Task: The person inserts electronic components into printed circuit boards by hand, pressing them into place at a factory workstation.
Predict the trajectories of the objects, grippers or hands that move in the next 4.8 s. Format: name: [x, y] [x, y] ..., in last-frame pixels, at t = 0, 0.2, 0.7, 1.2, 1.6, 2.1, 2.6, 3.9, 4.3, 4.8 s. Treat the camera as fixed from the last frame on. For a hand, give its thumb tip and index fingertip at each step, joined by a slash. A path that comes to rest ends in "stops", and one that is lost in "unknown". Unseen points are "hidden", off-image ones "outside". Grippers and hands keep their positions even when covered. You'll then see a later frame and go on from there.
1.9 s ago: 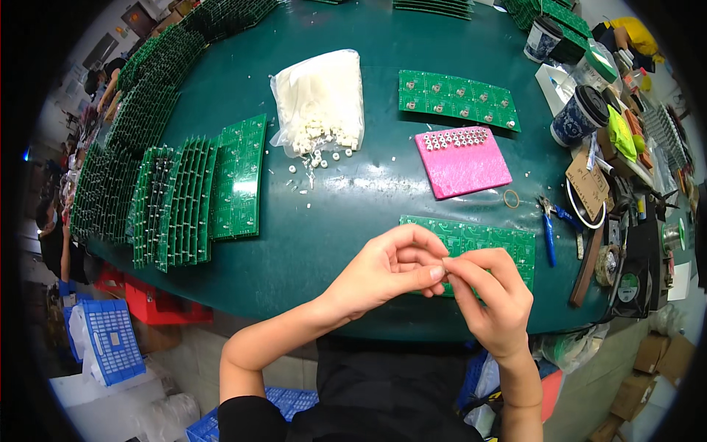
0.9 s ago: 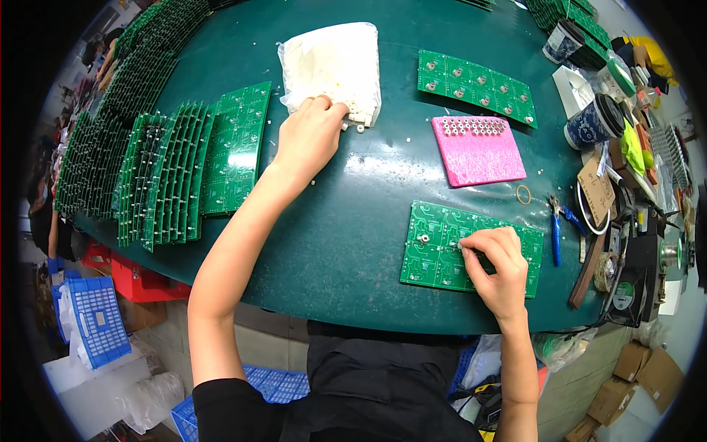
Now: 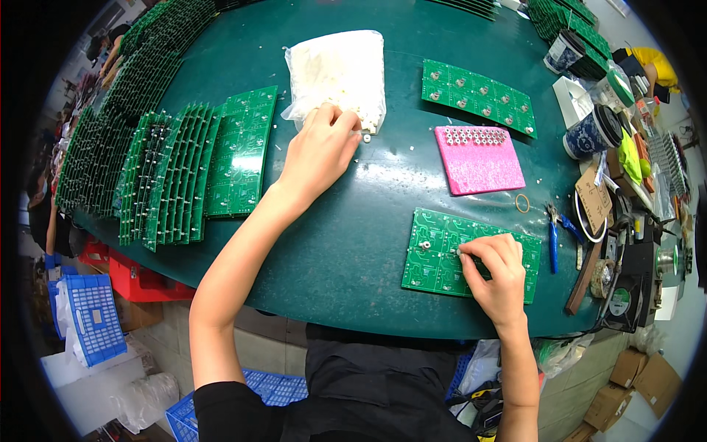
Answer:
small metal component: hidden hidden hidden [499, 188] [484, 267] [481, 275] [489, 257] [484, 256] stops
small metal component: hidden hidden hidden hidden hidden hidden hidden hidden [498, 227] [487, 253]
white plastic spacer: hidden hidden [366, 179] [437, 242] [468, 265] [475, 275] [487, 257] hidden hidden hidden
white plastic spacer: hidden hidden hidden [339, 219] [339, 219] [339, 219] hidden [430, 218] [486, 229] [504, 257]
left hand: [356, 135]/[353, 127] [347, 141]/[344, 132] [369, 183]/[364, 178] [431, 241]/[438, 231] [462, 263]/[466, 261] [460, 281]/[456, 265] [334, 222]/[338, 208] [420, 224]/[425, 213] [473, 229]/[476, 223] [485, 252]/[488, 248]
right hand: [466, 257]/[467, 249] [466, 257]/[466, 250] [509, 159]/[510, 150] [497, 192]/[497, 187] [480, 273]/[490, 261] [479, 281]/[485, 271] [492, 264]/[497, 256] [492, 146]/[499, 142] [501, 236]/[511, 221] [503, 259]/[513, 246]

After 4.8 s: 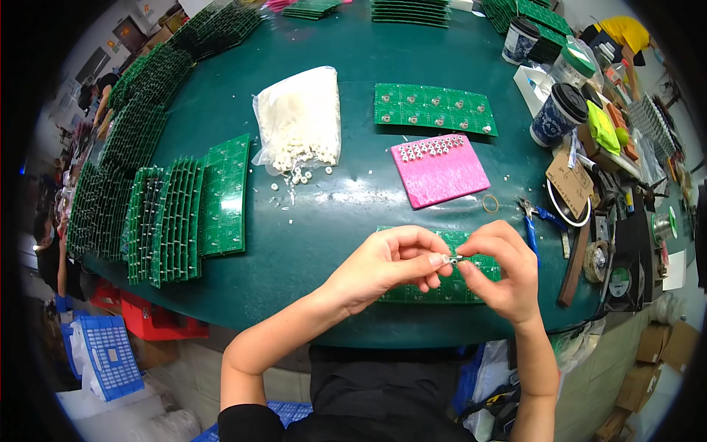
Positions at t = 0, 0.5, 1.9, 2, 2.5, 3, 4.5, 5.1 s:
small metal component: [456, 259] [453, 268] [484, 262] stops
small metal component: hidden hidden hidden hidden hidden hidden [468, 279] [508, 265]
white plastic spacer: [446, 260] [447, 265] [485, 261] [485, 261] hidden hidden hidden hidden
white plastic spacer: hidden hidden hidden hidden hidden hidden [460, 277] [506, 265]
left hand: [439, 258]/[446, 254] [442, 263]/[448, 261] [366, 248]/[367, 243] [362, 247]/[362, 243] [347, 243]/[350, 239] [307, 181]/[308, 175] [461, 271]/[456, 263] [358, 244]/[357, 239]
right hand: [462, 262]/[467, 248] [460, 278]/[459, 265] [489, 267]/[492, 261] [488, 268]/[491, 261] [485, 268]/[487, 257] [449, 154]/[457, 151] [469, 285]/[472, 272] [512, 268]/[514, 261]

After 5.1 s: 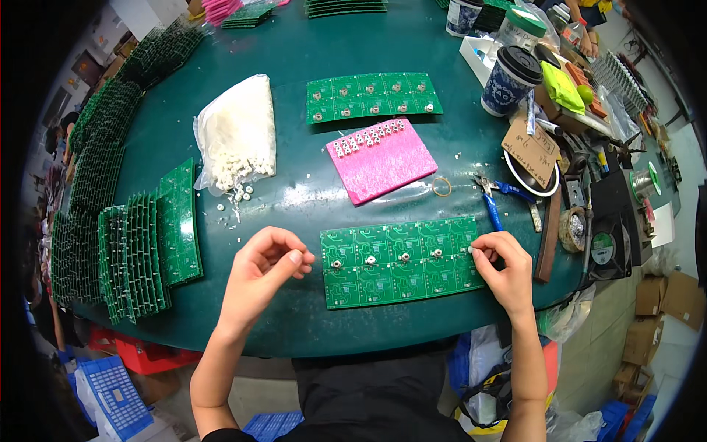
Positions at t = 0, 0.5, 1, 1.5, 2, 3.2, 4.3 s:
small metal component: hidden hidden hidden [406, 207] [377, 302] [362, 296] [369, 282]
left hand: [300, 254]/[299, 248] [285, 250]/[285, 245] [249, 198]/[248, 193] [267, 208]/[261, 204] [349, 306]/[357, 296] [329, 306]/[333, 289] [345, 295]/[348, 275]
right hand: [478, 251]/[479, 244] [473, 256]/[474, 241] [390, 138]/[397, 138] [397, 214]/[398, 204] [377, 307]/[372, 297] [366, 299]/[359, 293] [391, 161]/[390, 151]

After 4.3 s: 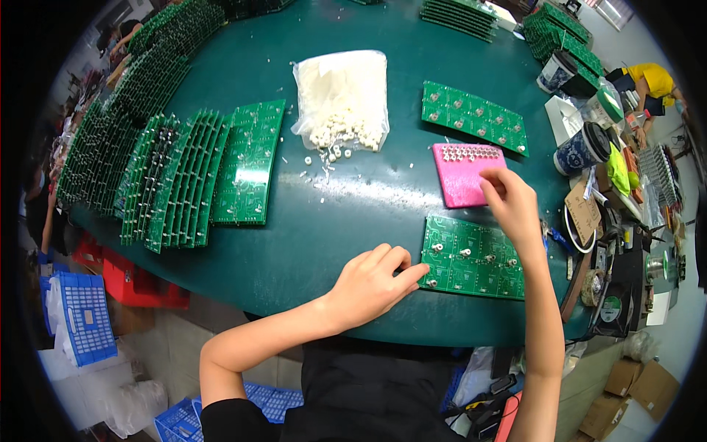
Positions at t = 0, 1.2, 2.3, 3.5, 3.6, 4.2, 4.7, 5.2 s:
small metal component: [482, 179] [482, 293] [470, 284] stops
small metal component: hidden hidden hidden hidden hidden hidden [496, 212] [487, 289]
left hand: [411, 287]/[424, 269] [466, 289]/[468, 285] [424, 283]/[436, 263] [422, 286]/[438, 264] [422, 286]/[438, 264] [337, 174]/[339, 167] [397, 183]/[393, 178] [478, 284]/[482, 282]
right hand: [484, 182]/[485, 173] [480, 298]/[488, 285] [475, 288]/[479, 282] [474, 292]/[475, 281] [476, 292]/[476, 280] [456, 154]/[464, 153] [497, 210]/[502, 203] [491, 295]/[502, 285]

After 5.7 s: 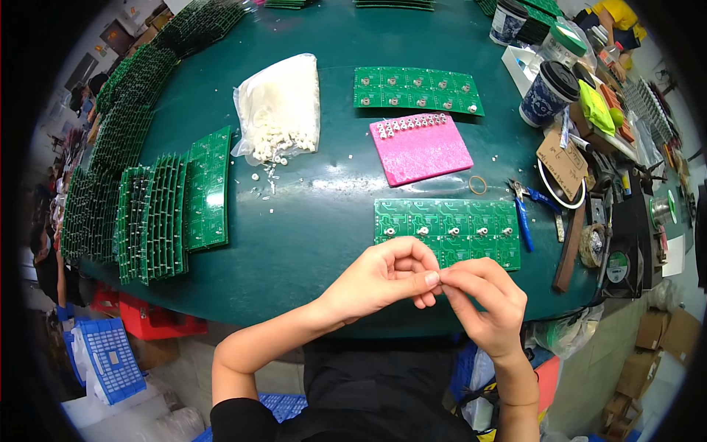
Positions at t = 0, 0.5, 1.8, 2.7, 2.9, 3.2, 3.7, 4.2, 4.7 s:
small metal component: [441, 277] [469, 268] [454, 269] stops
small metal component: hidden hidden hidden [406, 127] [414, 127] [452, 211] [463, 276] [498, 266] [487, 268]
white plastic spacer: [436, 276] [468, 268] hidden hidden hidden hidden hidden hidden hidden
white plastic spacer: hidden hidden hidden hidden hidden hidden [453, 276] [496, 266] [485, 268]
left hand: [434, 272]/[437, 267] [394, 275]/[403, 250] [390, 279]/[395, 258] [286, 165]/[288, 157] [288, 159]/[288, 154] [349, 200]/[349, 192] [449, 274]/[452, 270] [433, 268]/[429, 258] unknown
right hand: [448, 283]/[447, 272] [474, 271]/[476, 265] [466, 275]/[465, 266] [413, 130]/[418, 122] [420, 133]/[426, 126] [452, 218]/[455, 204] [467, 282]/[473, 272] [499, 275]/[503, 269] [494, 272]/[496, 266]

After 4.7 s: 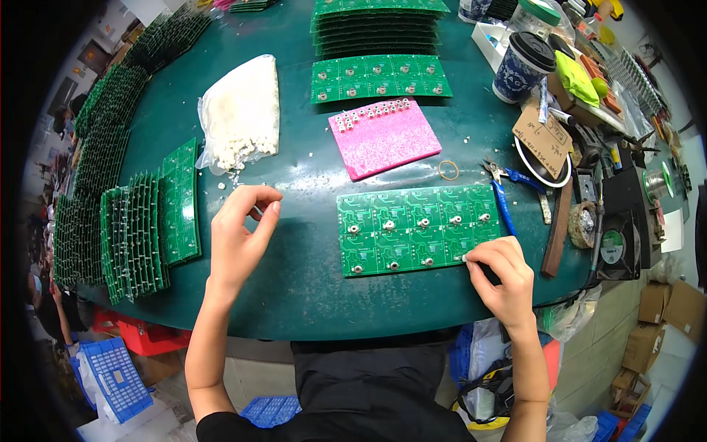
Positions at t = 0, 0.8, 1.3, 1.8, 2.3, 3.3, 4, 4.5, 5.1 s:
small metal component: hidden hidden hidden hidden hidden [389, 129] [438, 280] [495, 258] [494, 252]
white plastic spacer: hidden hidden hidden hidden hidden hidden [423, 281] [494, 258] [492, 252]
right hand: [474, 261]/[475, 255] [474, 264]/[473, 257] [476, 264]/[471, 258] [477, 263]/[471, 258] [479, 234]/[473, 216] [389, 135]/[397, 127] [440, 286]/[447, 271] [498, 263]/[503, 256] [499, 257]/[502, 251]

